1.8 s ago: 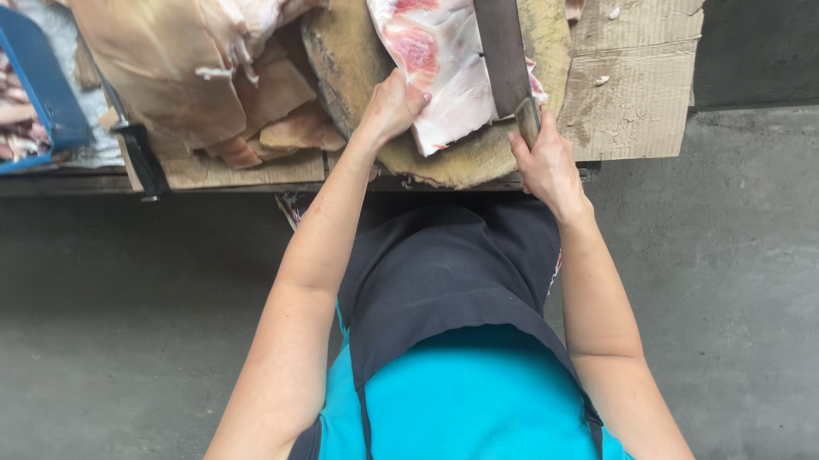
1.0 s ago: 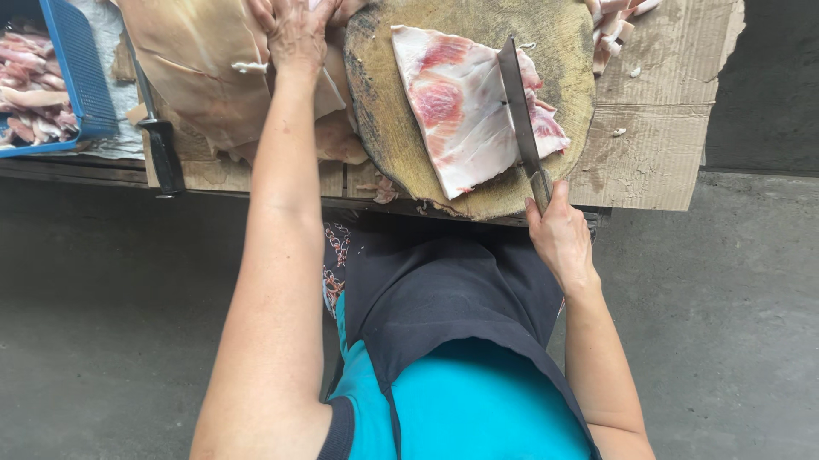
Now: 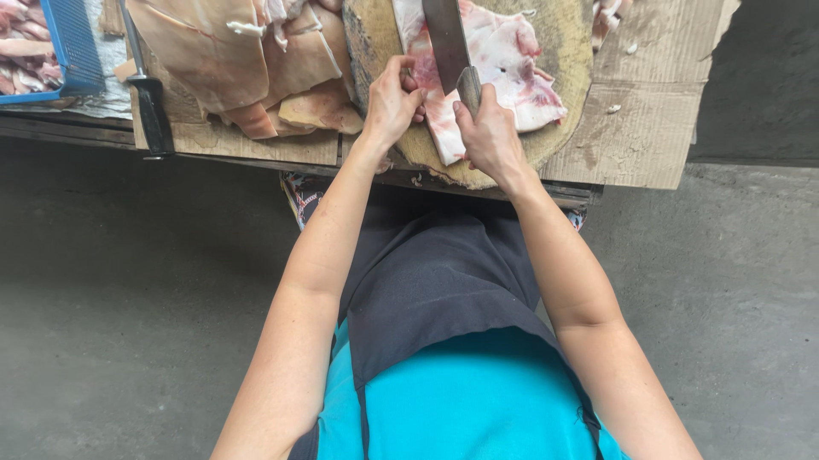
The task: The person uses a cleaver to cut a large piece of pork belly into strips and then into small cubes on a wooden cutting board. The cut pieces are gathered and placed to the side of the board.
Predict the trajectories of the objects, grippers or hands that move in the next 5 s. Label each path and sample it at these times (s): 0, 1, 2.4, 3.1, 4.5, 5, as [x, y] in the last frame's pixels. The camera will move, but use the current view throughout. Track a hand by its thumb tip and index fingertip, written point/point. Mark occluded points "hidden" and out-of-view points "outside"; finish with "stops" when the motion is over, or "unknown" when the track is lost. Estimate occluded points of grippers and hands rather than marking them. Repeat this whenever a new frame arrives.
steel cleaver: [449, 41] outside [488, 58] [497, 65] [489, 24] [575, 54]
pork belly slab: [484, 70] [495, 83] [515, 83] stops
pork belly strip: hidden hidden [418, 103] [391, 73] [375, 49] [375, 49]
left hand: [421, 89]/[412, 62] [423, 40]/[419, 17] [397, 105]/[401, 86] [377, 29]/[367, 13] [431, 43]/[441, 29] [450, 84]/[453, 69]
right hand: [457, 101]/[474, 101] [438, 30]/[459, 18] [498, 131]/[511, 126] [507, 129]/[512, 125] [495, 76]/[508, 72] [542, 130]/[549, 128]

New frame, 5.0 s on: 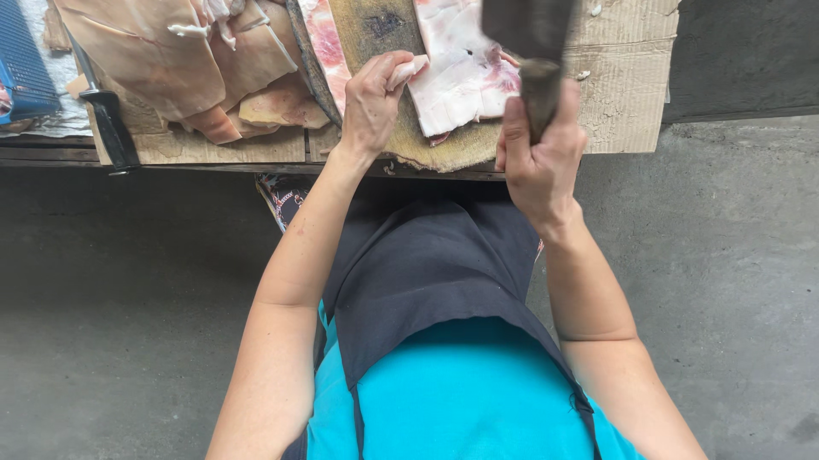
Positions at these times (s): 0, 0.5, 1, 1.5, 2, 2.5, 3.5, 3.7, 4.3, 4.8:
steel cleaver: [530, 26] [440, 59] [431, 95] [644, 32] [453, 28] [458, 32] [473, 63] [624, 37] [467, 33] [477, 1]
pork belly slab: [463, 66] [463, 66] [463, 66] [463, 66] [479, 54] [488, 70] [488, 70] [488, 70] [464, 78] [467, 78]
pork belly strip: [409, 70] [407, 110] [400, 98] [372, 21] stops
pork belly strip: hidden hidden hidden hidden hidden [430, 60] [376, 64] [367, 43] stops
left hand: [408, 73]/[409, 56] [381, 114]/[381, 91] [372, 81]/[371, 60] [341, 13]/outside [421, 15]/outside [402, 42]/[420, 23] [336, 53]/outside [334, 20]/outside [439, 38]/[431, 12] [426, 29]/[432, 21]
right hand: [505, 112]/[514, 108] [457, 114]/[468, 115] [458, 175]/[477, 165] [581, 82]/[591, 65] [463, 99]/[486, 87] [470, 86]/[484, 63] [492, 145]/[504, 141] [556, 106]/[567, 96] [472, 116]/[492, 105] [480, 34]/[492, 35]

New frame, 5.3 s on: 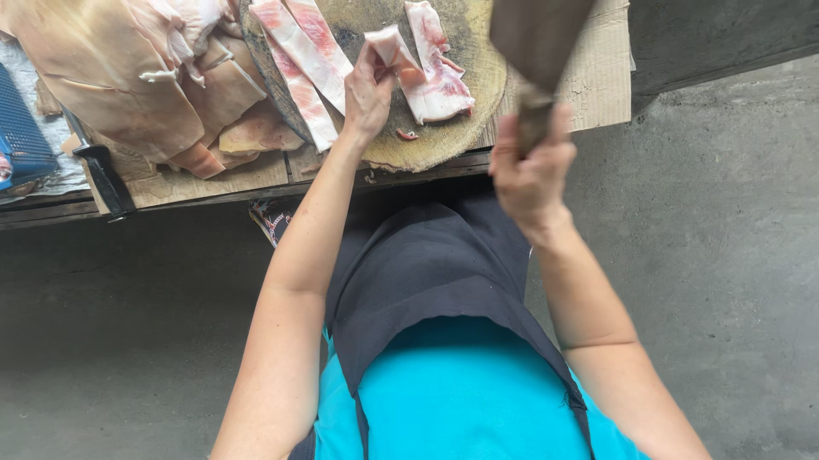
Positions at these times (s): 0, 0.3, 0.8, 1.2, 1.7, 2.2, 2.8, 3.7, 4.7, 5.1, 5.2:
steel cleaver: [540, 38] [420, 61] [396, 66] [359, 103] [512, 67] [511, 77] [517, 82] [514, 73] [510, 86] [526, 47] [463, 63]
pork belly slab: [435, 61] [435, 61] [435, 61] [435, 61] [435, 50] [432, 59] [415, 66] [427, 91] [420, 100] [426, 97] [427, 98]
pork belly strip: [308, 56] [308, 56] [308, 56] [271, 52] [288, 78] stops
pork belly strip: [403, 64] [390, 86] [302, 64] [289, 50] [305, 72] stops
left hand: [394, 69]/[394, 45] [383, 91]/[380, 65] [296, 67]/[266, 21] [334, 91]/[316, 63] [459, 106]/[441, 63] [400, 118]/[417, 87] [394, 34]/[401, 43] [411, 133]/[404, 128] [392, 107]/[375, 90] [395, 114]/[382, 97] [392, 110]/[381, 97]
right hand: [497, 121]/[511, 113] [452, 151]/[471, 142] [428, 160]/[444, 154] [393, 191]/[404, 187] [503, 152]/[518, 158] [504, 146]/[521, 151] [509, 146]/[528, 147] [508, 150]/[524, 152] [504, 146]/[519, 150] [507, 107]/[519, 104] [484, 119]/[504, 116]

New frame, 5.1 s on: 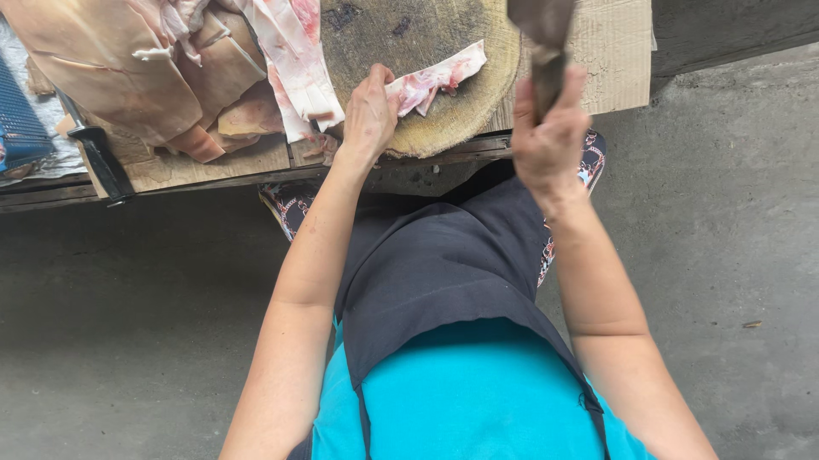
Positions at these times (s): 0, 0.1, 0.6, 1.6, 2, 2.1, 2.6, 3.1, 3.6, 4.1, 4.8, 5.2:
steel cleaver: [543, 23] [472, 41] [532, 17] [475, 38] [470, 41] [493, 25] [482, 38] [452, 56] [429, 69] [409, 68] [520, 4] [504, 26]
pork belly slab: [433, 79] [434, 80] [424, 78] [419, 82] [416, 91] [416, 90] [421, 89] [414, 93] [411, 92] [416, 103] hidden hidden
bunch of pink pork cubes: hidden hidden hidden hidden hidden [428, 62] [428, 62] [428, 62] [428, 62] [428, 62] [443, 66] [475, 43]
left hand: [399, 96]/[386, 78] [396, 92]/[385, 78] [386, 99]/[380, 83] [380, 86]/[380, 75] [390, 97]/[386, 82] [393, 98]/[389, 83] [398, 96]/[395, 77] [399, 95]/[392, 84] [398, 98]/[392, 89] [383, 86]/[375, 71] [438, 115]/[418, 48] [468, 92]/[475, 22]
right hand: [519, 91]/[532, 87] [494, 103]/[515, 100] [520, 75]/[534, 75] [473, 111]/[491, 106] [488, 116]/[502, 113] [487, 108]/[505, 103] [491, 121]/[507, 117] [478, 141]/[494, 137] [459, 160]/[475, 154] [449, 158]/[471, 145] [505, 109]/[519, 107] [502, 123]/[521, 125]

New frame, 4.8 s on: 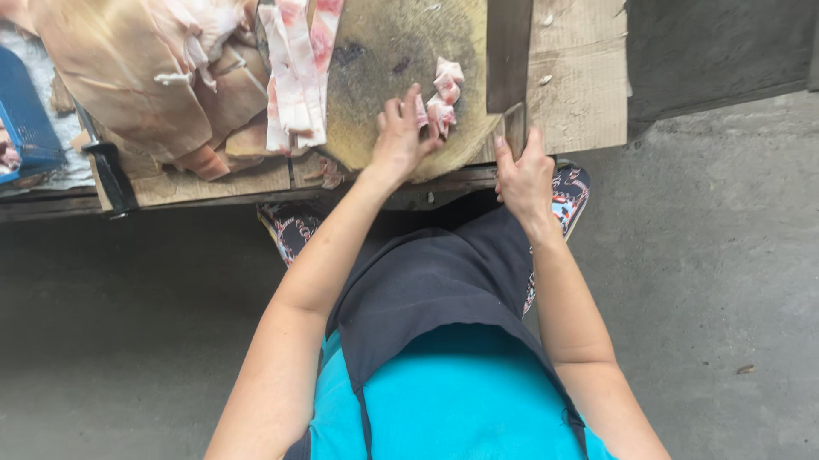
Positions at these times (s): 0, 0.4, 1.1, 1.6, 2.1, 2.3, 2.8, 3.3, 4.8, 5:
steel cleaver: [508, 54] [494, 72] [495, 74] [509, 69] outside outside [494, 91] [508, 94] [501, 71] [452, 90]
pork belly strip: [303, 61] [303, 61] [303, 61] [303, 61] [284, 52] [279, 55] [248, 89] [462, 104] [436, 131] [432, 136]
bunch of pink pork cubes: [443, 97] [470, 81] hidden hidden hidden hidden hidden hidden hidden hidden
left hand: [433, 147]/[417, 87] [461, 128]/[469, 67] outside outside [334, 104]/[316, 71] [328, 100]/[289, 62] [283, 98]/[261, 45] [430, 136]/[454, 117] [391, 137]/[387, 127] [392, 138]/[389, 127]
right hand: [495, 142]/[507, 141] [492, 155]/[509, 157] [492, 160]/[509, 164] [503, 151]/[517, 155] [499, 43]/[512, 39] [525, 6]/outside [504, 170]/[525, 165] [510, 175]/[527, 176] [498, 146]/[513, 147] [470, 168]/[489, 161]

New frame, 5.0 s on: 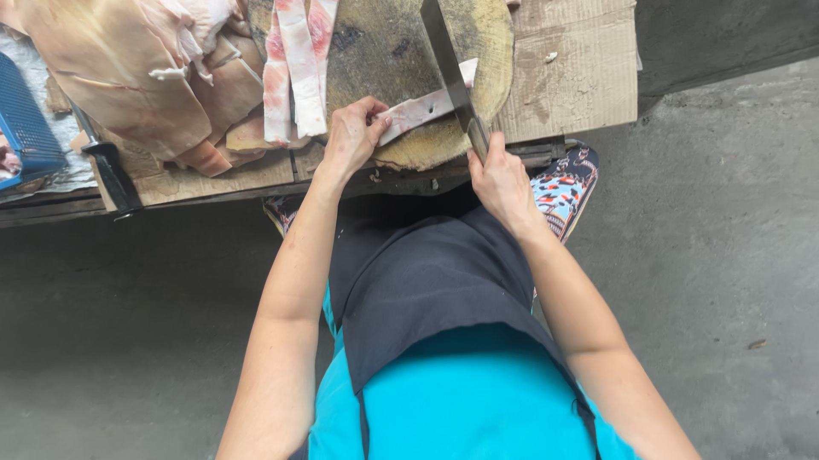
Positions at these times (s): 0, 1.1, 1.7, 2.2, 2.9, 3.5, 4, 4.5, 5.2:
steel cleaver: [447, 64] [441, 56] [423, 63] [476, 52] [480, 57] [472, 45] [530, 56] [498, 59] [499, 59]
pork belly strip: [422, 110] [409, 117] [415, 114] [414, 115] [383, 86] hidden hidden hidden hidden
bunch of pale pork cubes: hidden hidden [449, 86] [449, 86] [449, 86] [449, 86] [515, 31] [470, 45] [442, 81]
left hand: [387, 118]/[383, 107] [394, 117]/[389, 110] [399, 114]/[392, 108] [399, 106]/[395, 92] [389, 86]/[383, 75] [425, 45]/[416, 32] [479, 99]/[476, 38] [421, 80]/[430, 61] [422, 108]/[432, 92]
right hand: [469, 146]/[488, 137] [455, 141]/[475, 133] [450, 149]/[468, 138] [471, 139]/[489, 135] [486, 129]/[492, 135] [489, 142]/[503, 131] [525, 144]/[536, 140] [503, 148]/[519, 141] [500, 150]/[518, 149]

